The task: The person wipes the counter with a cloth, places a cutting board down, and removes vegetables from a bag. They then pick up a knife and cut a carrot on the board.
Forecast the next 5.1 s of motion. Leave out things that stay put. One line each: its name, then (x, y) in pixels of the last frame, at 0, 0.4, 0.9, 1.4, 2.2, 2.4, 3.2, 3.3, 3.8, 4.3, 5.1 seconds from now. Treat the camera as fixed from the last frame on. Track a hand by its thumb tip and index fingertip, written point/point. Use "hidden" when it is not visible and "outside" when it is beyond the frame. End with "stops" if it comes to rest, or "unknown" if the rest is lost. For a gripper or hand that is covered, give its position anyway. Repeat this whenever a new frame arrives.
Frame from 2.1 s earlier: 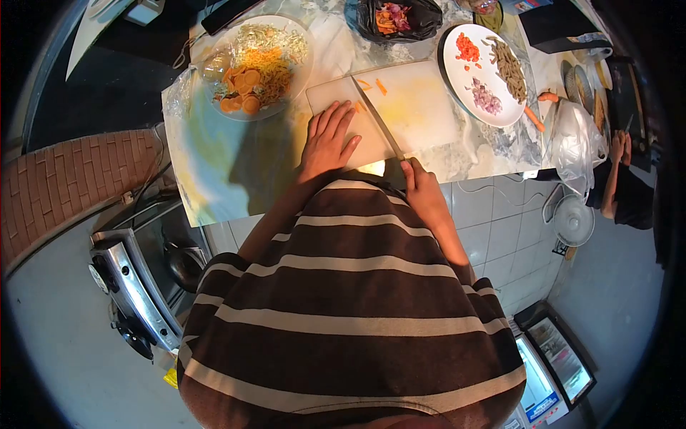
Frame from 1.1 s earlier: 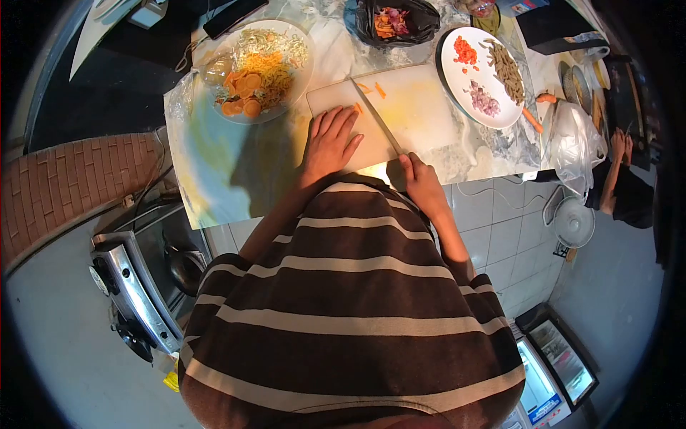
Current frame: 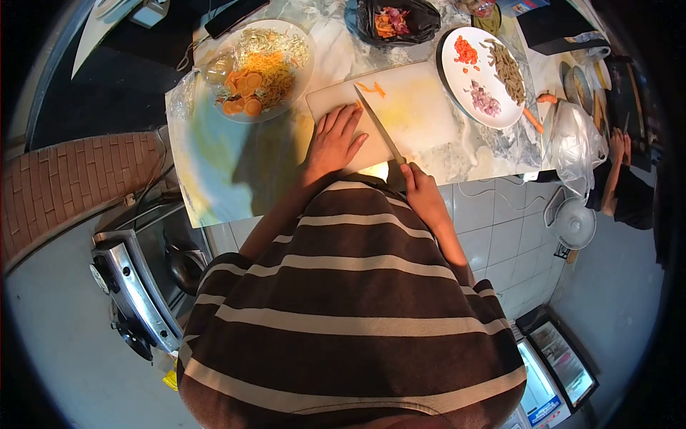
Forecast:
left hand: (364, 133)/(360, 107) (363, 132)/(358, 106) (361, 132)/(357, 106) (361, 132)/(358, 107) (360, 130)/(357, 108) (353, 120)/(350, 96) (414, 90)/(418, 58) (401, 80)/(401, 49) (345, 122)/(346, 105) (355, 129)/(353, 107) (360, 128)/(355, 106)

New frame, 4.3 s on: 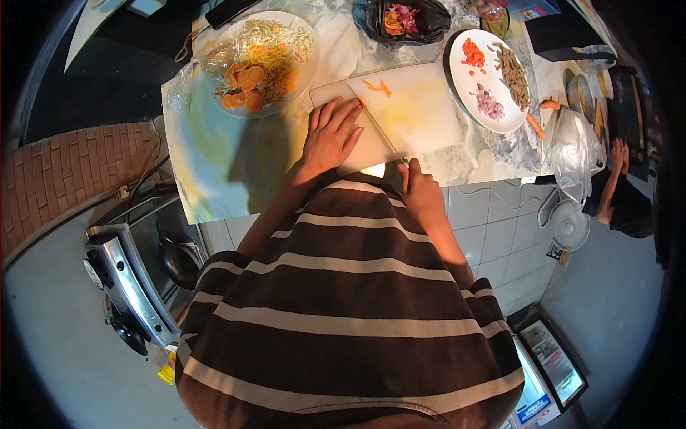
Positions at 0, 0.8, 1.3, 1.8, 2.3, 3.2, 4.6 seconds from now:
kitchen knife with black handle: (384, 134) (392, 134) (400, 135) (409, 131) (383, 136) stops
left hand: (360, 128)/(358, 106) (366, 128)/(361, 105) (382, 117)/(382, 91) (355, 116)/(357, 93) (359, 109)/(358, 102) (356, 129)/(360, 109) (375, 61)/(371, 34)
right hand: (401, 164)/(412, 170) (412, 164)/(413, 170) (419, 161)/(416, 184) (427, 163)/(420, 168) (402, 163)/(401, 169) stops

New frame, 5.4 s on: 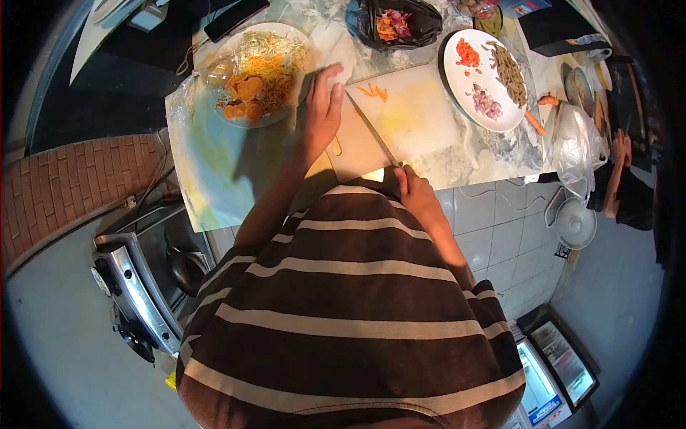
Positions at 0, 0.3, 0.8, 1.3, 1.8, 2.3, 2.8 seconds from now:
kitchen knife with black handle: (378, 138) (380, 136) (383, 144) (394, 143) (398, 145) (393, 145) (390, 145)
small orange carrot piece: hidden hidden (355, 112) (361, 108) (368, 109) (375, 108) (375, 108)
left hand: (342, 84)/(340, 66) (352, 131)/(353, 111) (355, 134)/(355, 112) (362, 129)/(361, 106) (367, 130)/(369, 107) (352, 123)/(349, 104) (333, 118)/(332, 116)
right hand: (397, 167)/(403, 171) (401, 160)/(400, 167) (400, 170)/(412, 176) (408, 168)/(418, 174) stops

